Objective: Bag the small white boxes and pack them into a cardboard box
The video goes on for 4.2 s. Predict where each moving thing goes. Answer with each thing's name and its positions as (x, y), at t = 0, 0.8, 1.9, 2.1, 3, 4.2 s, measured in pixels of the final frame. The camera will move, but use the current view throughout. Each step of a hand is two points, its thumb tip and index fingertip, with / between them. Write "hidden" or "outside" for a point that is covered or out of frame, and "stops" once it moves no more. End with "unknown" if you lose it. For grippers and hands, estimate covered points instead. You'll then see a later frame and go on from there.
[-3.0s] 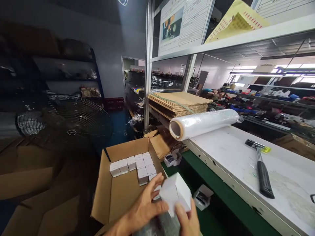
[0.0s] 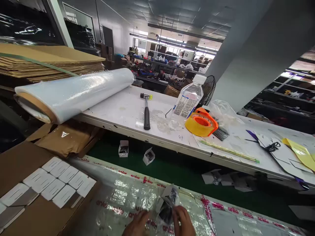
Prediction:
small white box: (166, 210) (135, 217) (137, 220) (137, 221) (136, 224) (138, 222)
left hand: outside/(153, 214) (134, 210)/(135, 207) (132, 227)/(135, 211) (132, 230)/(134, 212) (134, 219)/(136, 212) (137, 223)/(136, 216)
right hand: (174, 214)/(172, 210) (140, 230)/(136, 218) (136, 230)/(132, 230) (140, 223)/(136, 227) (140, 227)/(139, 219) (140, 217)/(143, 216)

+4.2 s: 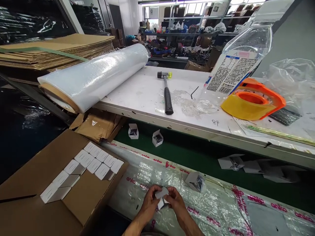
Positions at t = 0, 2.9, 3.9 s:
small white box: (162, 197) (107, 184) (108, 185)
small white box: (133, 131) (133, 131) (123, 170)
left hand: (161, 199)/(160, 193) (106, 181)/(111, 188) unknown

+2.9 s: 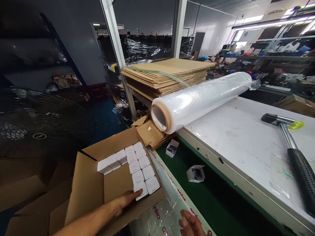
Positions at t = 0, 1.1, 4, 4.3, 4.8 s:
small white box: (172, 148) (185, 218) (121, 164) (124, 166) (124, 165)
small white box: (196, 174) (196, 174) (196, 174) (196, 174) (193, 193)

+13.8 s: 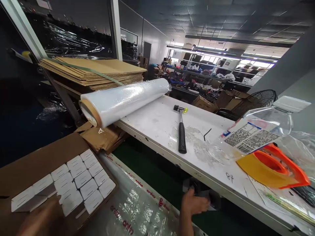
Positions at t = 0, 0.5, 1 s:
small white box: (191, 187) (191, 185) (171, 186)
right hand: (193, 185)/(207, 194) (197, 183)/(197, 185) (180, 185)/(179, 185)

